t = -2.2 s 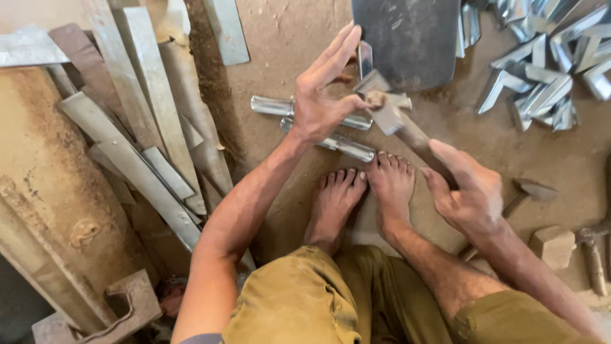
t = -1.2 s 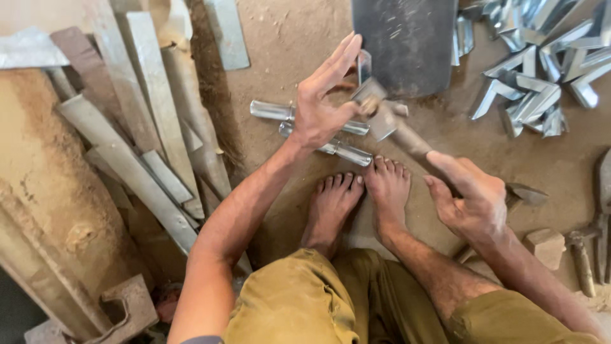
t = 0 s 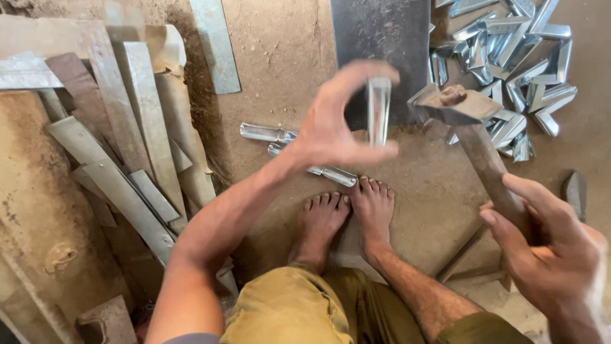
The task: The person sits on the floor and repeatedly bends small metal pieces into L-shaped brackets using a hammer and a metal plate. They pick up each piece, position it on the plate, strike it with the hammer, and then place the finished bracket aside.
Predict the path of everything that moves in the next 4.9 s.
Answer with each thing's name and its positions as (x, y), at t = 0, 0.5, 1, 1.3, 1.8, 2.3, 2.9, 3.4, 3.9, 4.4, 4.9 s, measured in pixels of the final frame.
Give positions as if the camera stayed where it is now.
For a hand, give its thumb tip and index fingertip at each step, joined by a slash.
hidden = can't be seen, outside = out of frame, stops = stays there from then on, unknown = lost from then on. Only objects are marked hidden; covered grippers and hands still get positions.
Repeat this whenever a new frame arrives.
wooden-handled hammer: (480, 153) (460, 157) (463, 139) (436, 107) (425, 153) (467, 168) (455, 169) (430, 99) (430, 98) (420, 156) (383, 157)
shiny metal bracket piece: (379, 107) (380, 140) (378, 84) (373, 87) (375, 86) (368, 86) (376, 85) (374, 90) (374, 90) (344, 115) (344, 104)
left hand: (395, 145)/(398, 72) (379, 178)/(384, 114) (378, 154)/(378, 21) (379, 149)/(374, 2) (380, 151)/outside (410, 89)/(381, 27) (385, 148)/(388, 21) (372, 146)/(383, 26) (371, 144)/(383, 35) (370, 135)/(357, 103) (366, 122)/(355, 61)
right hand: (486, 213)/(514, 180) (487, 213)/(505, 173) (476, 189)/(497, 161) (445, 155)/(459, 122) (435, 177)/(450, 160) (461, 179)/(481, 172) (449, 168)/(465, 164) (446, 169)/(459, 137) (449, 162)/(467, 125) (434, 201)/(444, 173) (416, 190)/(408, 167)

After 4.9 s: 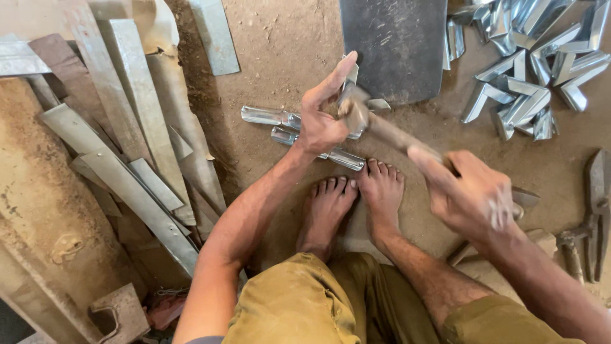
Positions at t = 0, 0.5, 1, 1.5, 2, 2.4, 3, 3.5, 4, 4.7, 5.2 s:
wooden-handled hammer: (393, 137) (455, 133) (400, 166) (398, 136) (400, 129) (448, 162) (443, 165) stops
shiny metal bracket piece: (350, 81) (334, 111) (348, 101) (346, 92) (345, 90) (395, 89) (480, 57) stops
shiny metal bracket piece: (294, 120) (294, 120) (294, 120) (294, 120) (294, 120) (309, 122) (332, 125) (355, 152) (372, 176) (355, 156) (378, 166)
left hand: (375, 99)/(361, 30) (351, 129)/(341, 83) (377, 120)/(364, 58) (389, 113)/(380, 31) (389, 111)/(377, 22) (369, 98)/(371, 50) (308, 120)/(284, 75) (337, 125)/(349, 122) (375, 189)/(372, 137) (354, 130)/(361, 136) (374, 215)/(367, 123)
right hand: (428, 172)/(420, 148) (458, 171)/(471, 141) (435, 198)/(435, 180) (430, 180)/(414, 159) (438, 174)/(427, 150) (452, 193)/(462, 177) (347, 137)/(349, 116) (365, 169)/(373, 147) (363, 180)/(374, 166) (363, 183)/(371, 161) (368, 184)/(364, 172)

